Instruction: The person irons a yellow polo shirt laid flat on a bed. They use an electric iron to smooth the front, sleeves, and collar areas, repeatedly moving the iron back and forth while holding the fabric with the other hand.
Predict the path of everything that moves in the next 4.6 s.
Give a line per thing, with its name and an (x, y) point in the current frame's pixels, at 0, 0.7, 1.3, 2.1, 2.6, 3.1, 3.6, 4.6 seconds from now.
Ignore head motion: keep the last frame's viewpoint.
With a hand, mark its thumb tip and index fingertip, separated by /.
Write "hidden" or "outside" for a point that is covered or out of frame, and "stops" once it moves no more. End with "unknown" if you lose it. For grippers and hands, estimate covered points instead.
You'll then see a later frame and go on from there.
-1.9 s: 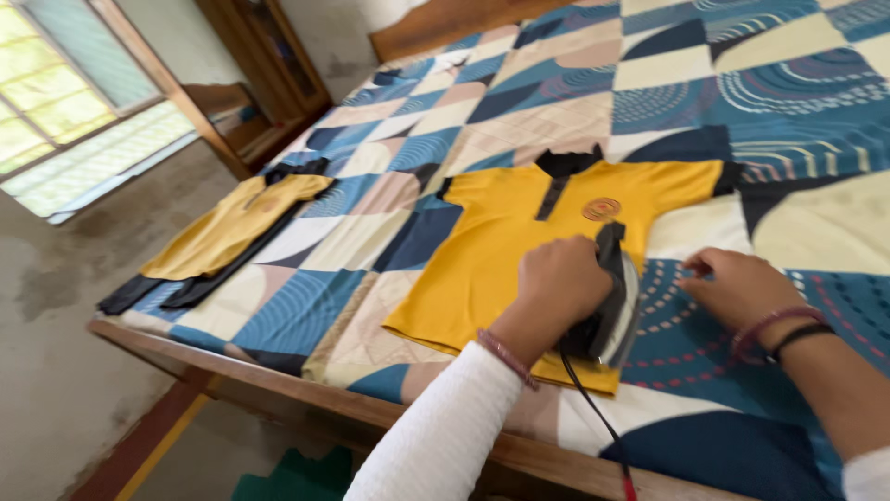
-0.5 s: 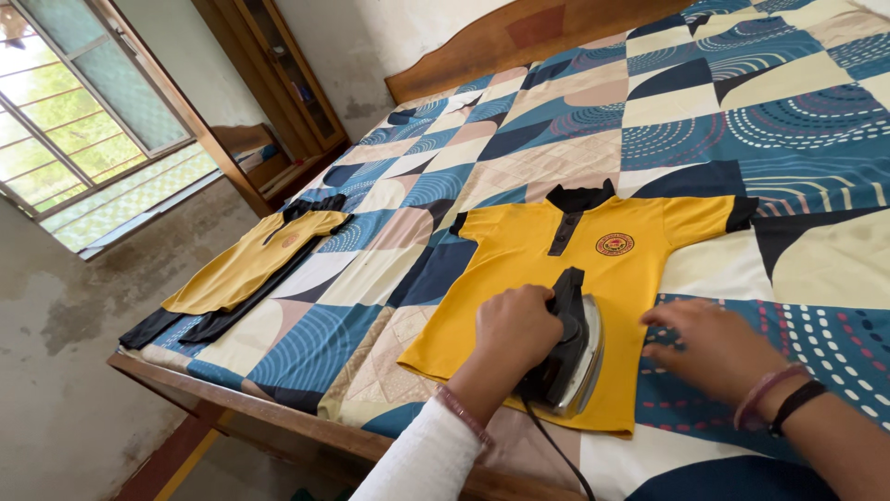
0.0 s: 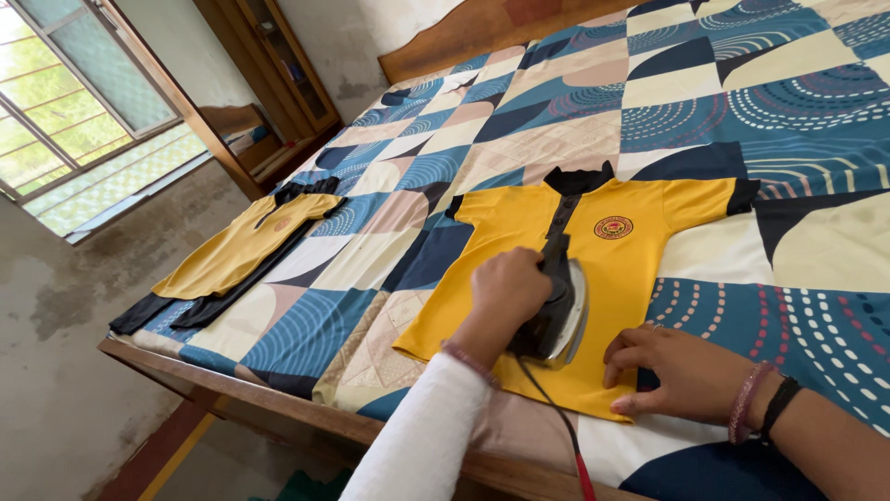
black and silver electric iron: (553, 309) (525, 293) (455, 323) (516, 312) (513, 297) (496, 342) (561, 347) (581, 344)
left hand: (540, 278)/(542, 266) (509, 265)/(515, 250) (443, 305)/(440, 276) (511, 292)/(507, 261) (502, 263)/(503, 254) (493, 325)/(483, 291) (428, 288)/(415, 283) (583, 331)/(570, 278)
right hand: (609, 413)/(612, 387) (615, 413)/(625, 404) (613, 426)/(599, 407) (632, 338)/(635, 331) (650, 337)/(655, 330) (649, 338)/(653, 337) (652, 331)/(658, 326) (662, 329)/(669, 327)

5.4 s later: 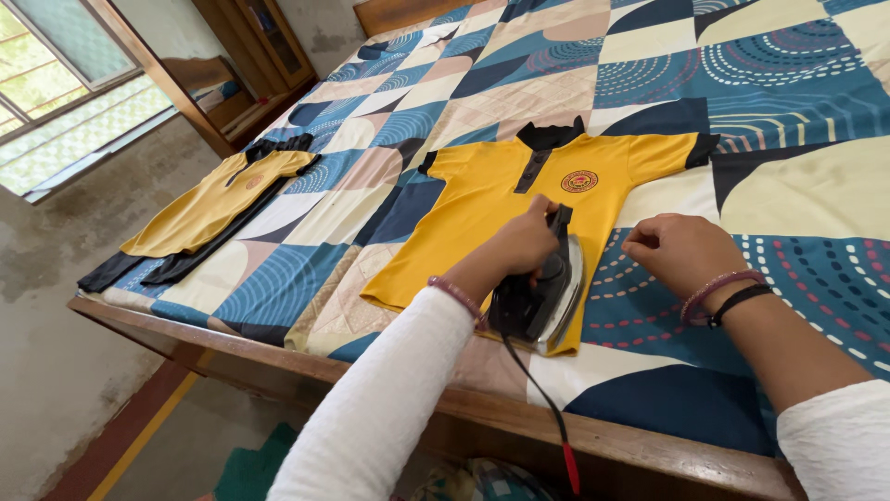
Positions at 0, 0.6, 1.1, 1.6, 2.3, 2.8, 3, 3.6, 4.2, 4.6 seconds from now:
black and silver electric iron: (545, 285) (562, 251) (552, 286) (558, 270) (500, 247) (567, 252) (559, 272) (571, 250) (576, 307) (552, 321)
left hand: (551, 242)/(552, 210) (563, 199)/(565, 180) (554, 242)/(558, 208) (559, 223)/(561, 195) (516, 213)/(512, 170) (582, 209)/(584, 174) (575, 231)/(576, 191) (584, 207)/(585, 174) (597, 260)/(600, 217) (577, 288)/(599, 246)
right hand: (629, 248)/(634, 247) (635, 241)/(642, 240) (639, 246)/(644, 246) (633, 249)/(640, 249) (628, 261)/(637, 261) (640, 256)/(649, 256) (638, 257)/(648, 260) (643, 255)/(650, 256) (644, 256)/(650, 257) (653, 250)/(656, 251)

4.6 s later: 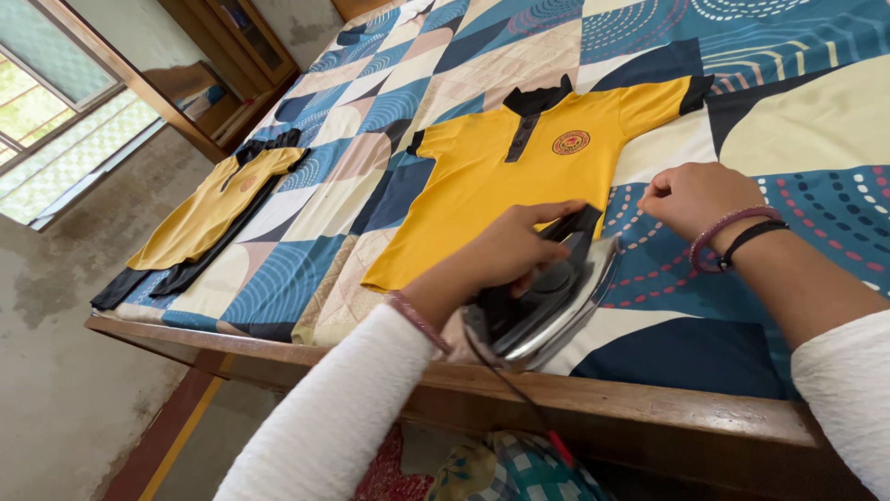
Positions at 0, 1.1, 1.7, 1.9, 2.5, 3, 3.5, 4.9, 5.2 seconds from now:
black and silver electric iron: (548, 289) (479, 245) (469, 260) (432, 273) (467, 244) (462, 233) (474, 216) (449, 226) (453, 214)
left hand: (565, 253)/(586, 206) (474, 216)/(475, 182) (467, 232)/(475, 196) (426, 250)/(435, 213) (464, 218)/(469, 184) (454, 215)/(451, 186) (456, 196)/(466, 184) (440, 218)/(436, 182) (448, 205)/(444, 172)
right hand: (646, 204)/(651, 205) (553, 317)/(542, 295) (541, 324)/(537, 305) (542, 322)/(540, 315) (533, 326)/(535, 321) (538, 320)/(546, 320) (535, 281)/(533, 269) (551, 302)/(536, 280) (551, 292)/(547, 273)

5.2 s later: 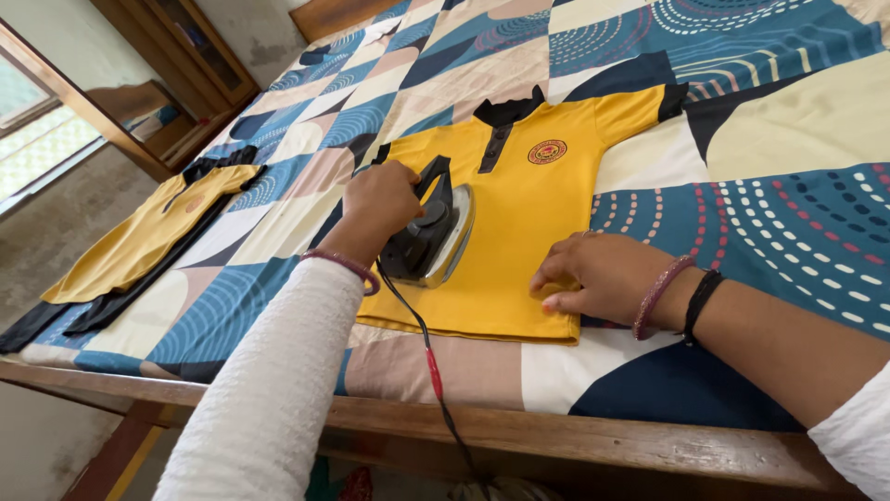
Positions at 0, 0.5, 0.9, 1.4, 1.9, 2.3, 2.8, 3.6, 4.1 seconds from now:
black and silver electric iron: (428, 228) (417, 246) (422, 236) (388, 244) (380, 247) (371, 247) (349, 265) (326, 275) (328, 268)
left hand: (422, 218)/(417, 182) (412, 234)/(404, 200) (411, 220)/(406, 197) (381, 234)/(371, 204) (372, 237)/(361, 204) (362, 240)/(353, 207) (338, 257)/(331, 222) (317, 264)/(307, 232) (319, 257)/(310, 226)
right hand: (545, 312)/(537, 291) (549, 301)/(538, 289) (556, 290)/(546, 275) (554, 291)/(546, 273) (560, 284)/(552, 266) (550, 296)/(542, 278) (555, 289)/(549, 270) (552, 294)/(545, 274) (557, 299)/(549, 280)

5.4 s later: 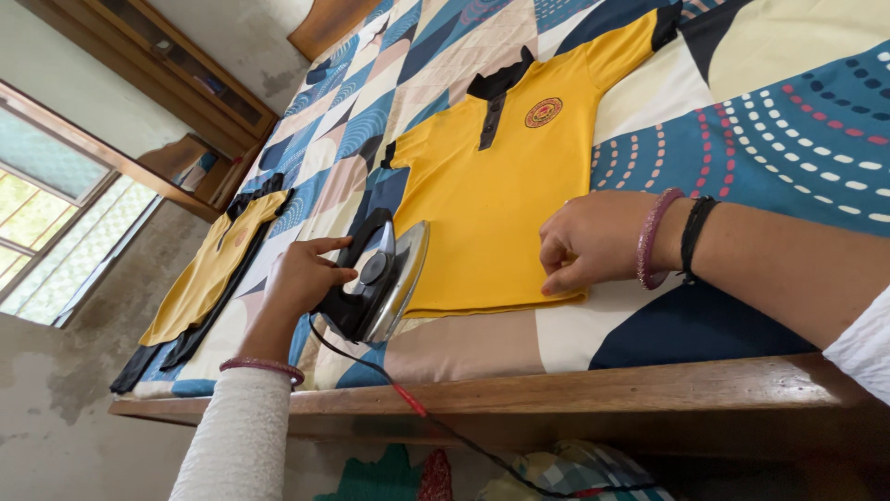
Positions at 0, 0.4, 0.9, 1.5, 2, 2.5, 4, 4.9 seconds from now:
black and silver electric iron: (375, 278) (394, 276) (407, 265) (425, 242) (417, 260) (443, 257) (542, 224) (566, 221)
left hand: (354, 277)/(349, 241) (371, 275)/(364, 235) (378, 263)/(375, 221) (396, 238)/(396, 193) (383, 257)/(383, 214) (416, 257)/(412, 209) (511, 219)/(508, 170) (537, 219)/(532, 163)
right hand: (551, 293)/(570, 281) (566, 296)/(559, 287) (579, 339)/(553, 298) (574, 306)/(550, 304) (588, 234)/(574, 251) (612, 182)/(601, 194) (613, 138)/(606, 120) (620, 102)/(620, 80)

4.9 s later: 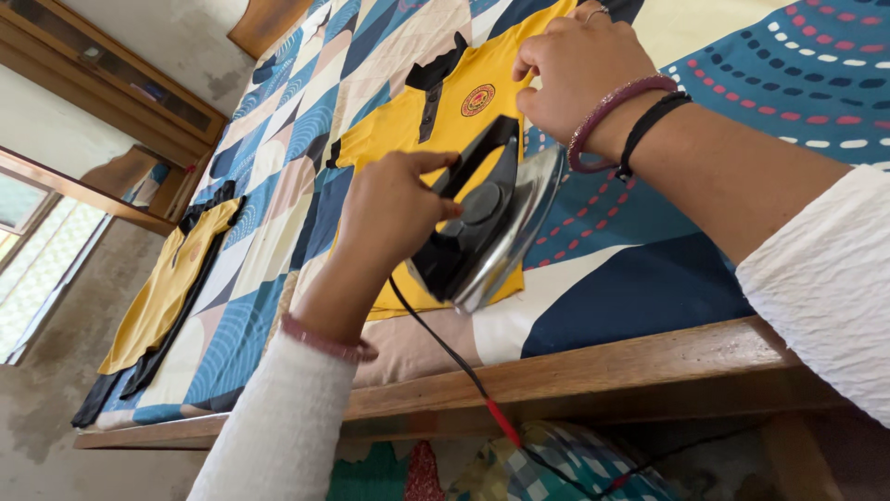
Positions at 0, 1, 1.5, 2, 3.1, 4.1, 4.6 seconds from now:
black and silver electric iron: (487, 216) (494, 217) (390, 232) (399, 210) (445, 183) (445, 199) (444, 207)
left hand: (457, 216)/(449, 161) (472, 212)/(461, 159) (372, 219)/(352, 174) (394, 196)/(376, 162) (432, 172)/(422, 135) (369, 184)/(365, 175) (329, 269)/(335, 264)
right hand: (529, 94)/(528, 72) (540, 68)/(537, 55) (482, 266)/(493, 249) (501, 301)/(488, 291) (508, 135)/(523, 139) (474, 172)/(474, 132) (396, 221)/(409, 166)

